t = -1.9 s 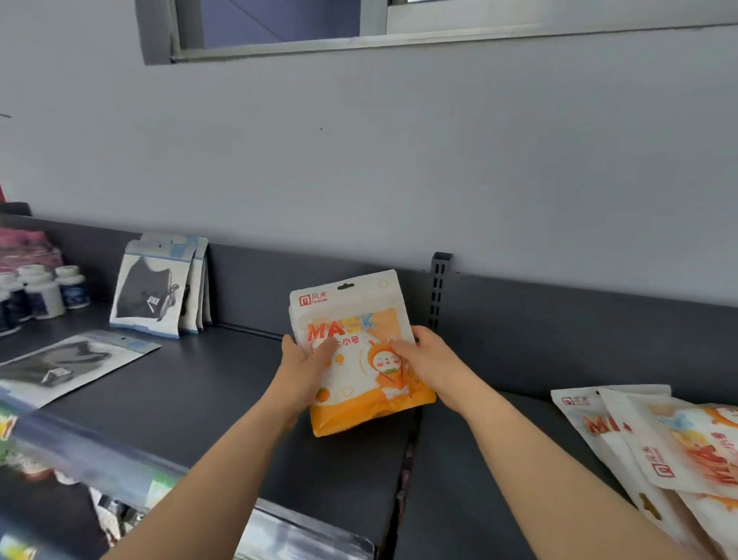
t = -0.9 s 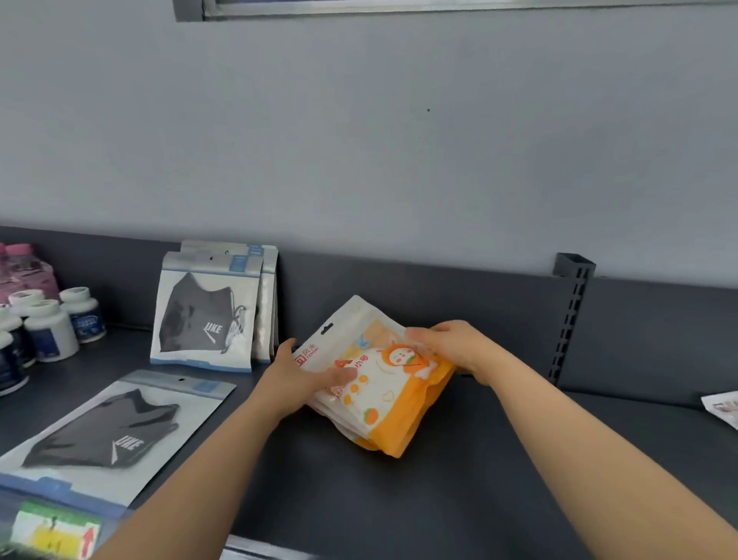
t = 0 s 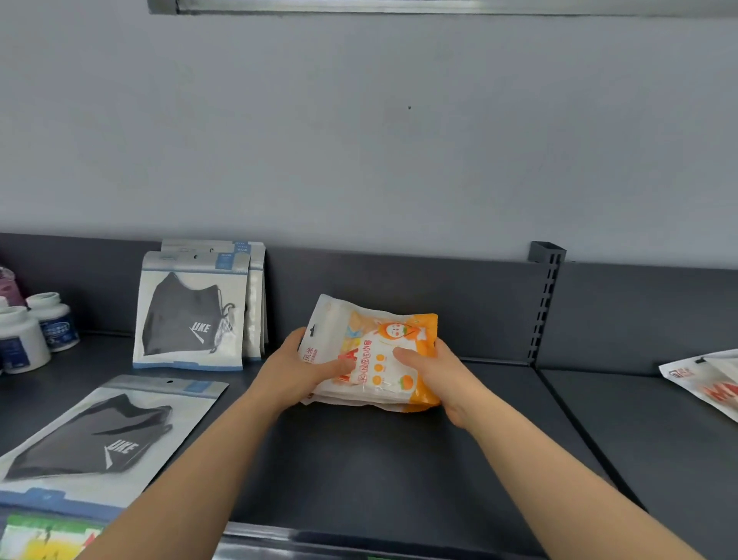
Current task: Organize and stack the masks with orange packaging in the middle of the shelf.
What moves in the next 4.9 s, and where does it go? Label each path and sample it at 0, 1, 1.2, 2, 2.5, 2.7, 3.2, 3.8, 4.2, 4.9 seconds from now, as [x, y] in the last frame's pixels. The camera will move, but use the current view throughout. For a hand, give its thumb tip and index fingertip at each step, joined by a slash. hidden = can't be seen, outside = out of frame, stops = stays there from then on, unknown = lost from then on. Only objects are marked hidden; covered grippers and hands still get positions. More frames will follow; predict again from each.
orange and white mask pack: outside outside outside outside outside [731, 351] [687, 372] [669, 374] [637, 373] [637, 337]
left hand: [355, 359]/[320, 328] [381, 308]/[347, 268] [475, 330]/[450, 296] outside outside outside/[724, 338] [714, 389]/[675, 351] [735, 420]/[659, 364] [682, 398]/[659, 372] [704, 391]/[682, 369]
right hand: [391, 349]/[407, 340] [448, 332]/[485, 314] [532, 345]/[556, 321] outside outside outside outside outside outside/[720, 349] outside

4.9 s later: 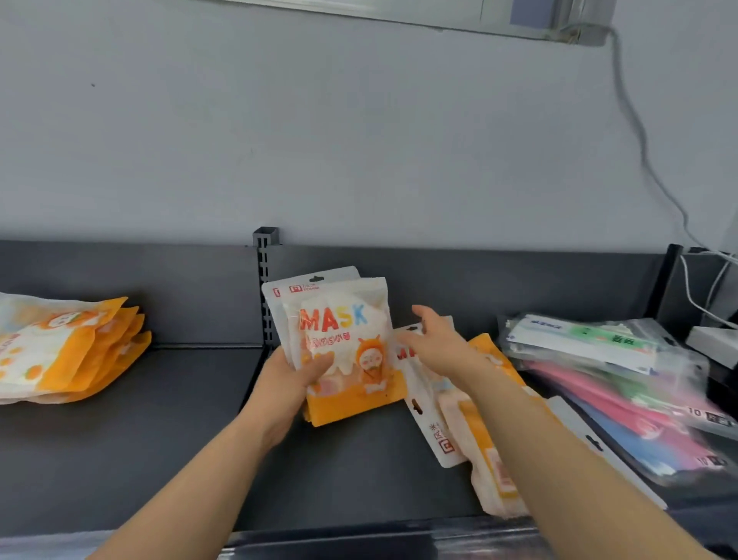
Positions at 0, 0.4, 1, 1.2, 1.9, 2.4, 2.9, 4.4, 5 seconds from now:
orange and white mask pack: [306, 312] [290, 322] [272, 313] [268, 313] [261, 322] [265, 325] [264, 313] [252, 315] [253, 306]
orange and white mask pack: [346, 350] [336, 357] [323, 351] [321, 352] [287, 327] [285, 330] [283, 322] hidden hidden
orange and white mask pack: [436, 421] [436, 421] [425, 351] [418, 327] [352, 352] [347, 358] [347, 361] hidden hidden
orange and white mask pack: [502, 445] [502, 445] [502, 445] [502, 445] [502, 445] [502, 459] [505, 466] [350, 358] [343, 353]
orange and white mask pack: [409, 344] [409, 344] [409, 344] [409, 344] [409, 344] [409, 344] [409, 344] [409, 344] [435, 371]
left hand: [332, 356]/[329, 338] [316, 361]/[314, 345] [308, 360]/[303, 340] [309, 358]/[303, 339] [326, 365]/[307, 335] [324, 363]/[267, 312] [315, 359]/[272, 304] [313, 355]/[314, 338] [327, 370]/[308, 335]
right hand: [396, 332]/[413, 305] [428, 408]/[436, 333] [433, 311]/[429, 305] [446, 274]/[440, 275] [389, 317]/[387, 315] [446, 436]/[433, 368] [444, 441]/[444, 400] [404, 358]/[375, 347] [410, 388]/[439, 332]

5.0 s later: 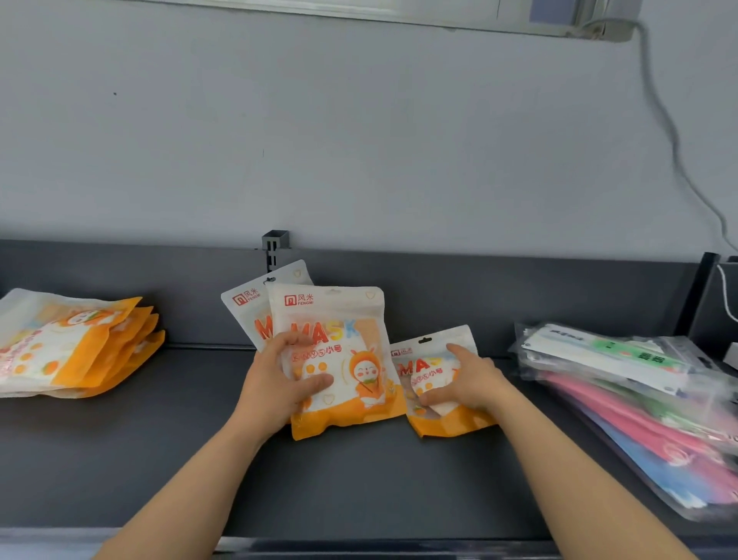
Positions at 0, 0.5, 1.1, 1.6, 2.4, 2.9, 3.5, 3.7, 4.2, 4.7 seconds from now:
orange and white mask pack: [256, 309] [260, 307] [310, 283] [386, 253] [394, 269] [320, 257] hidden hidden hidden hidden
orange and white mask pack: [339, 360] [315, 361] hidden hidden hidden hidden hidden hidden hidden hidden
orange and white mask pack: [444, 381] [391, 352] [380, 320] [416, 324] [404, 343] [327, 345] outside outside outside outside
left hand: [330, 376]/[312, 340] [335, 373]/[298, 307] [372, 364]/[294, 267] [394, 358]/[326, 267] [385, 358]/[360, 301] [311, 353]/[288, 299] outside outside outside outside
right hand: [416, 398]/[449, 341] [375, 360]/[440, 305] [389, 339]/[394, 302] [414, 354]/[423, 311] [417, 349]/[423, 321] [343, 339]/[350, 309] [12, 378]/[90, 337] outside/[95, 333] outside/[39, 343] outside/[46, 350]

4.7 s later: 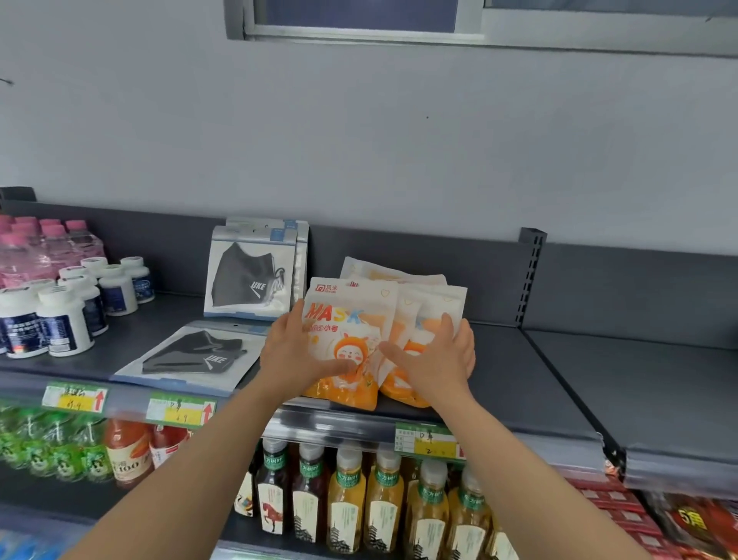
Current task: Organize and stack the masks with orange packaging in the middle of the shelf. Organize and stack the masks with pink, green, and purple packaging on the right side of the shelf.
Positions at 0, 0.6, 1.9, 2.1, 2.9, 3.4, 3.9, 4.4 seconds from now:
white mask pack with blue writing: outside outside outside outside [671, 338] [678, 333] [666, 336] [664, 320]
pastel lilac-green mask pack: hidden hidden outside outside outside outside [729, 331] [721, 373]
left hand: [356, 363]/[304, 298] [473, 307]/[464, 278] outside outside/[729, 330] [632, 334]/[625, 325] [635, 322]/[634, 321] [626, 315]/[634, 322] [639, 318]/[639, 320]
right hand: [380, 338]/[447, 308] [510, 330]/[537, 306] outside outside outside outside outside/[723, 296] [720, 327]/[703, 325]

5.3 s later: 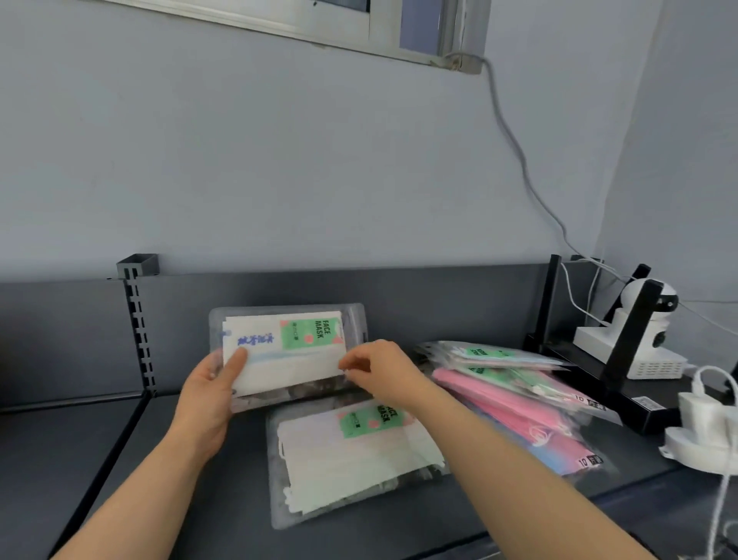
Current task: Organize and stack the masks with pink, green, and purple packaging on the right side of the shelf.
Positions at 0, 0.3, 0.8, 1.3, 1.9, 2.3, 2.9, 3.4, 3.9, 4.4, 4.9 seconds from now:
white mask pack with blue writing: [288, 352] [302, 338] [311, 357] [286, 371] [209, 365] [190, 367] [168, 364] [175, 368] [182, 372] [173, 378] hidden
pastel lilac-green mask pack: [360, 453] [360, 453] [360, 453] [360, 453] [360, 453] [360, 453] [360, 453] [360, 453] [360, 453] [370, 470] [321, 449]
pale green-white mask pack: [496, 356] [509, 354] [434, 312] [381, 365] [263, 392] [231, 402] [202, 390] [184, 398] hidden hidden hidden
pastel pink-white mask pack: hidden hidden hidden [432, 363] [432, 363] [432, 363] [418, 370] [344, 343] [274, 375] [266, 382] [252, 363]
left hand: [244, 350]/[250, 346] [250, 333]/[256, 330] [262, 348]/[265, 344] [241, 352]/[257, 354] [206, 382]/[212, 360] [215, 397]/[211, 375] [197, 388]/[190, 369] [200, 379]/[203, 374] [217, 397]/[203, 378] [207, 404]/[142, 336] [188, 400]/[199, 373]
right hand: [349, 371]/[339, 366] [438, 364]/[454, 344] [451, 317]/[449, 325] [324, 375]/[324, 367] [328, 367]/[345, 339] [339, 366]/[335, 326] [331, 414]/[367, 379] [291, 364]/[308, 346] [287, 426]/[282, 386] [327, 487]/[312, 434] [279, 429]/[272, 392]

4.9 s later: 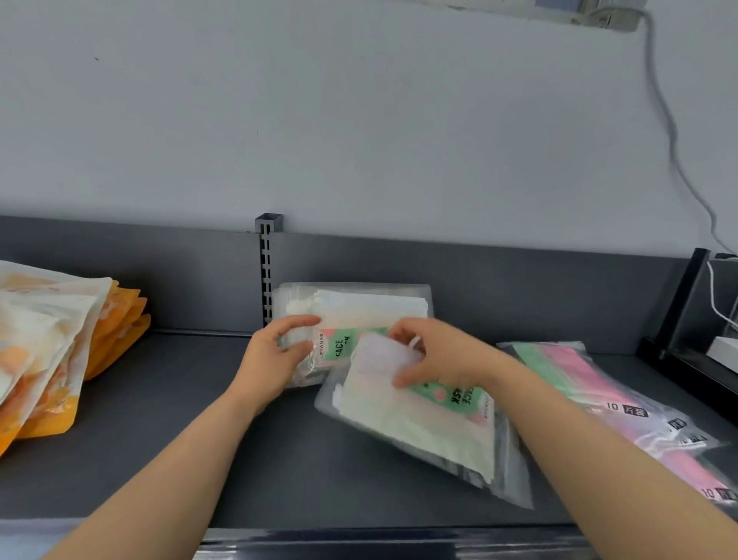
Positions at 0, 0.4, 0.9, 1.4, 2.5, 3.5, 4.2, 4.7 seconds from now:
pastel lilac-green mask pack: [421, 410] [374, 359] [360, 343] [364, 337] [386, 349] hidden hidden hidden
beige mask pack: [516, 388] [516, 388] [516, 388] [489, 375] [423, 301] [399, 346] [421, 321] [458, 358]
pink and green mask pack: [573, 379] [573, 379] [573, 379] [573, 379] [573, 379] [573, 379] [573, 379] [619, 360]
left hand: [308, 344]/[321, 322] [328, 347]/[311, 323] [316, 344]/[309, 325] [325, 338]/[320, 321] [333, 339]/[342, 330] [340, 334]/[300, 275] [377, 315]/[372, 272] [411, 350]/[421, 333]
right hand: [391, 382]/[385, 348] [364, 326]/[357, 306] [408, 367]/[419, 336] [498, 408]/[494, 362] [463, 322]/[464, 321] [448, 349]/[457, 315] [486, 329]/[484, 328] [612, 380]/[622, 378]

